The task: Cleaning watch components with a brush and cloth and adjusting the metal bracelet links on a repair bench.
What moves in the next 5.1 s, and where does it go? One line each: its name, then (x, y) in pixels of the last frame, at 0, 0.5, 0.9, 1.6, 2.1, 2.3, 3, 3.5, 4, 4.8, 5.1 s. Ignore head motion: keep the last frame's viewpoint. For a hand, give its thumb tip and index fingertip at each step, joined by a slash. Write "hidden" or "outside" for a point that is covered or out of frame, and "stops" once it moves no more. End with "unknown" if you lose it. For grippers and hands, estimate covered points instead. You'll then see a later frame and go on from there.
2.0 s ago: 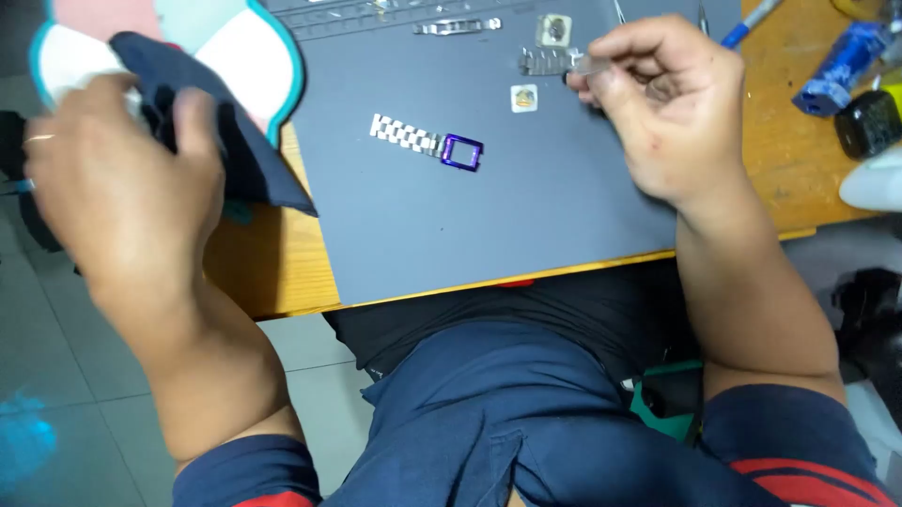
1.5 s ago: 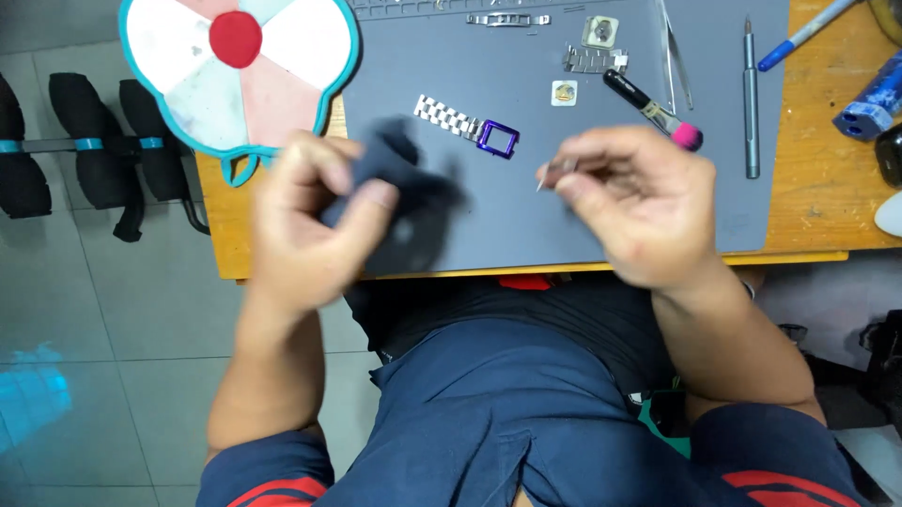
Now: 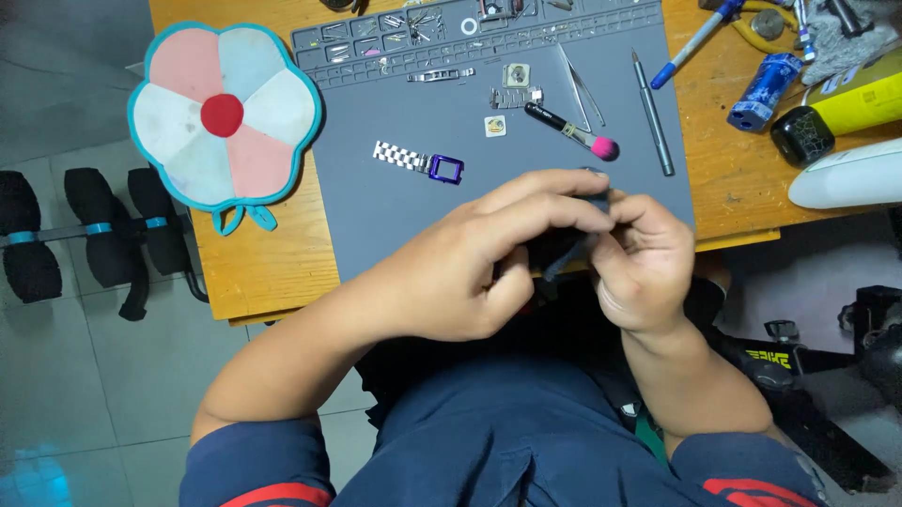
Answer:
navy cleaning cloth: (560, 253) (532, 162) (476, 154) (466, 118) (475, 101) (477, 94) (486, 79) (482, 93) (478, 92) (481, 100) (482, 109)
small clear watch glass: (516, 201) (472, 148) (431, 97) hidden hidden hidden (473, 55) hidden hidden hidden hidden
left hand: (502, 263)/(602, 229) (517, 202)/(505, 192) (425, 105)/(441, 94) (413, 90)/(431, 86) (445, 99)/(440, 121) (441, 94)/(444, 114) (448, 92)/(443, 110) (445, 95)/(438, 100) (448, 105)/(444, 84) (450, 109)/(442, 79) (452, 112)/(447, 71)
right hand: (587, 224)/(601, 236) (551, 194)/(546, 183) (517, 5)/outside (455, 112)/(460, 106) (462, 87)/(466, 96) (454, 75)/(459, 81) (460, 102)/(474, 89) (460, 93)/(448, 86) (444, 88)/(459, 95) (437, 111)/(452, 101) (450, 121)/(462, 105)

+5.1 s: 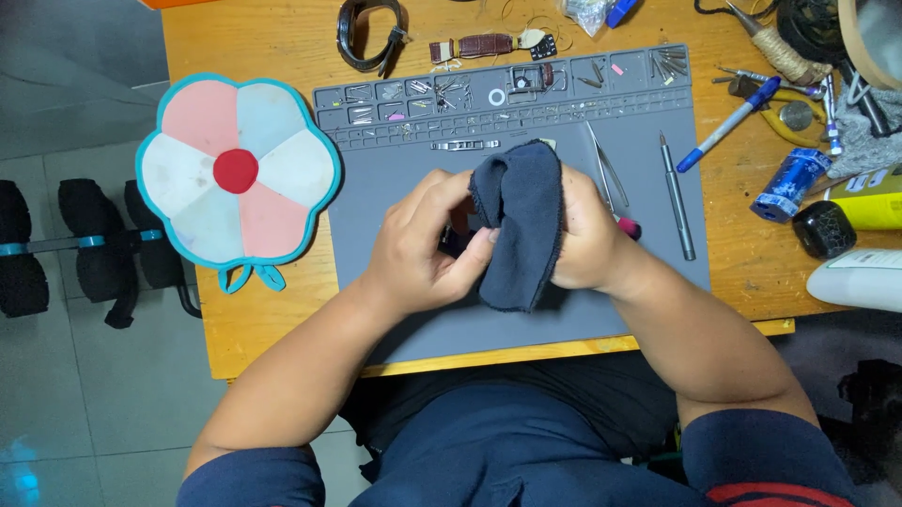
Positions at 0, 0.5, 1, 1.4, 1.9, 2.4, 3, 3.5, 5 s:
left hand: (489, 222)/(487, 183) (489, 229)/(493, 186) (492, 227)/(493, 185) (461, 231)/(489, 214) (462, 195)/(469, 198) (478, 203)/(476, 201) (471, 192)/(472, 201) (470, 197)/(474, 203) (474, 201)/(477, 203)
right hand: (484, 225)/(498, 210) (490, 222)/(498, 223) (487, 240)/(494, 217) (481, 219)/(497, 212) (476, 215)/(494, 210) (474, 201)/(484, 204) (482, 205)/(495, 195) (493, 199)/(508, 205) (486, 204)/(490, 193)

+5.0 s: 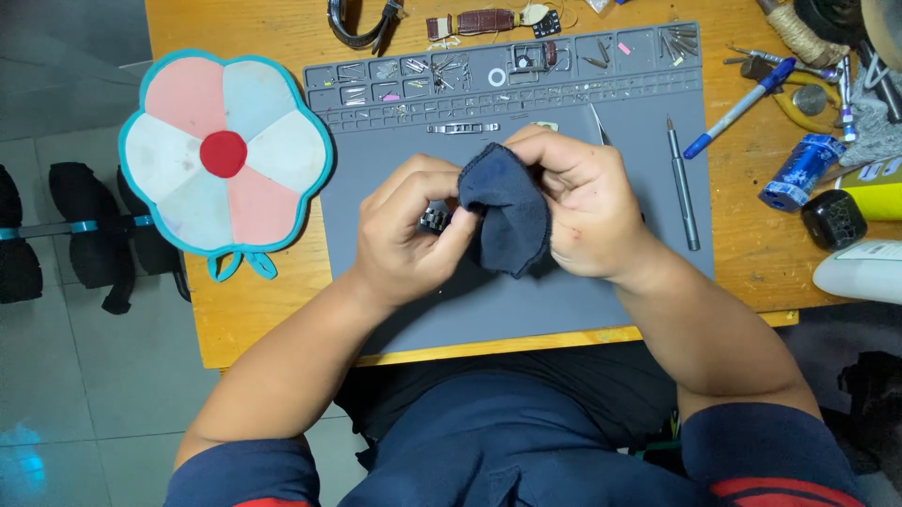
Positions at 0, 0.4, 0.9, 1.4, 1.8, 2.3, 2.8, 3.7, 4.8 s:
navy cleaning cloth: (506, 208) (518, 216) (528, 218) (543, 220) (535, 222) (530, 200) (512, 213) (512, 220) (489, 224)
small clear watch glass: hidden hidden hidden hidden hidden hidden (495, 179) (468, 202) (483, 205)
left hand: (471, 190)/(474, 192) (457, 192)/(484, 180) (471, 204)/(496, 194) (478, 215)/(503, 201) (481, 217)/(492, 200) (478, 205)/(484, 167) (485, 206)/(476, 182) (478, 205)/(459, 215) (465, 199)/(477, 211)
right hand: (484, 194)/(487, 181) (490, 196)/(494, 159) (508, 191)/(518, 193) (505, 170)/(541, 208) (498, 190)/(511, 207) (490, 218)/(499, 175) (467, 231)/(477, 175) (489, 211)/(504, 191) unknown

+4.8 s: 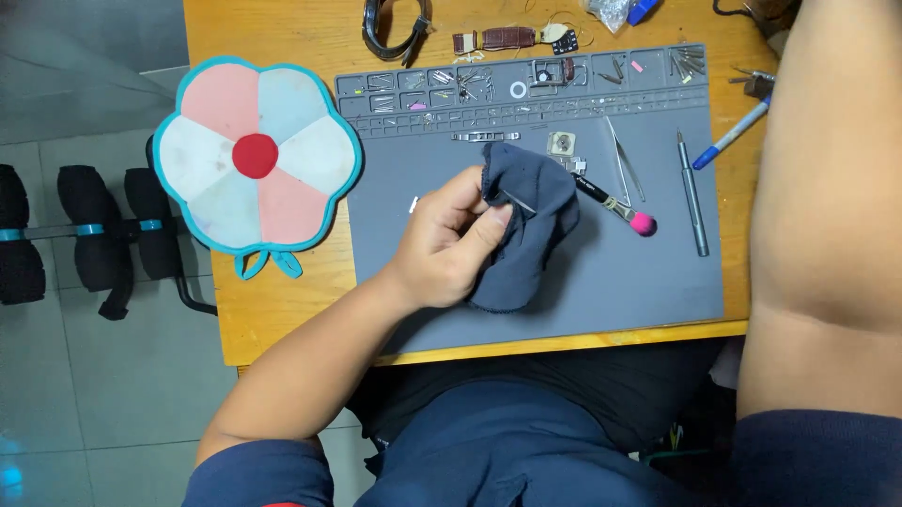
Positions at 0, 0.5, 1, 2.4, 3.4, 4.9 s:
navy cleaning cloth: (526, 221) (522, 218) (536, 236) (526, 210) (513, 236) (557, 190)
left hand: (503, 198)/(514, 209) (516, 213)/(512, 219) (514, 231)/(503, 240) (490, 201)/(503, 198) (498, 192)/(485, 235) (481, 190)/(501, 186)

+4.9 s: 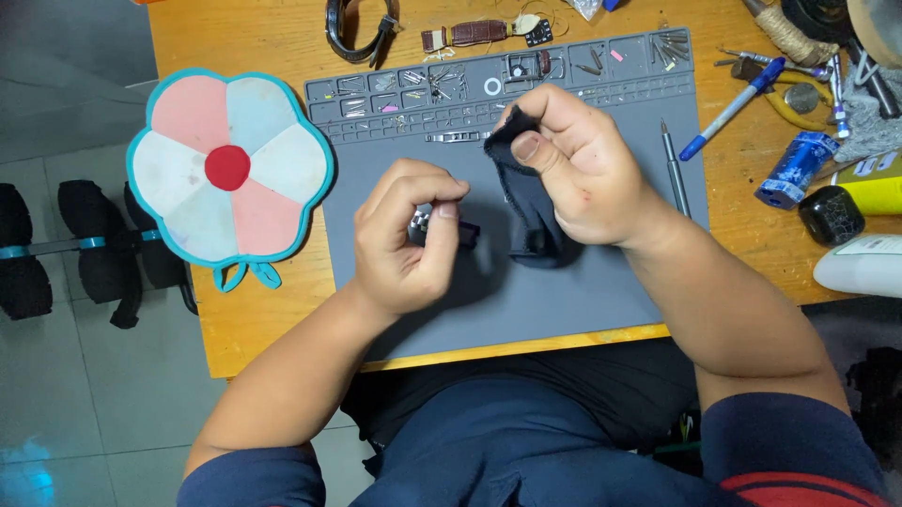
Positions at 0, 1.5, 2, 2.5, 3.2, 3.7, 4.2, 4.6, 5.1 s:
navy cleaning cloth: (526, 193) (514, 203) (532, 178) (499, 196) (494, 211) (484, 225) (460, 211) (474, 209) (462, 212)
left hand: (443, 197)/(462, 192) (451, 211)/(458, 195) (453, 214)/(455, 195) (448, 211)/(448, 192) (479, 220)/(468, 197) (466, 213)/(457, 198) (446, 199)/(453, 194) (455, 204)/(457, 183) (457, 203)/(450, 193)
right hand: (516, 132)/(506, 142) (512, 155)/(487, 153) (534, 123)/(513, 129) (507, 164)/(482, 160) (490, 200)/(498, 165) (492, 200)/(487, 179) (484, 225)/(488, 191) (487, 206)/(494, 191) (484, 216)/(487, 192)

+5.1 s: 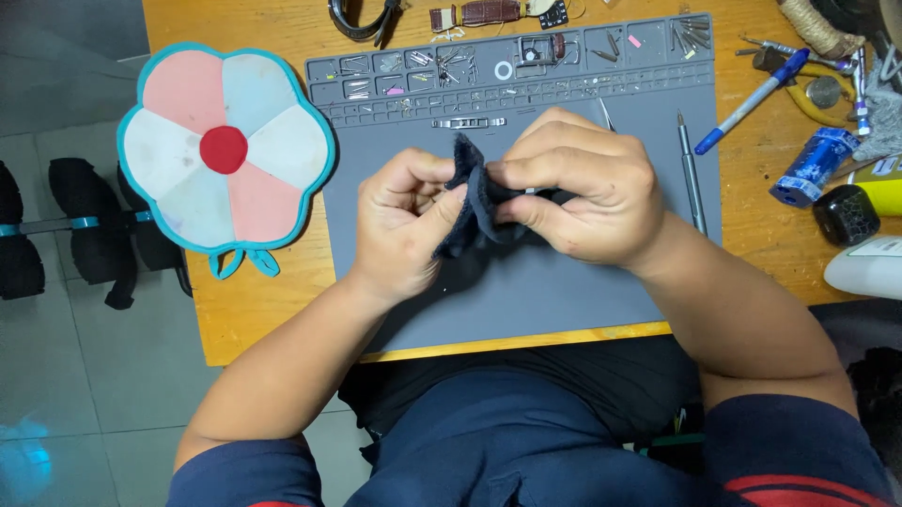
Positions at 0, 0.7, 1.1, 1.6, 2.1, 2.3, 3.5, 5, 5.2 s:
navy cleaning cloth: (472, 201) (517, 205) (492, 296) (296, 170) (355, 152) stops
small clear watch glass: hidden (505, 185) (503, 260) (533, 206) (500, 214) (493, 213) (467, 217) stops
left hand: (467, 191)/(460, 181) (469, 192)/(470, 205) (476, 276)/(475, 264) (186, 155)/(198, 138) (327, 181)/(326, 134) (390, 181)/(396, 145) (401, 216)/(431, 185) (408, 204)/(442, 191) (416, 213)/(450, 200)
right hand: (497, 206)/(501, 180) (552, 133)/(511, 133) (546, 261)/(547, 226) (541, 209)/(541, 186) (504, 217)/(507, 212) (497, 220)/(499, 210) (469, 227)/(479, 215) (477, 227)/(475, 214) (482, 230)/(481, 219)

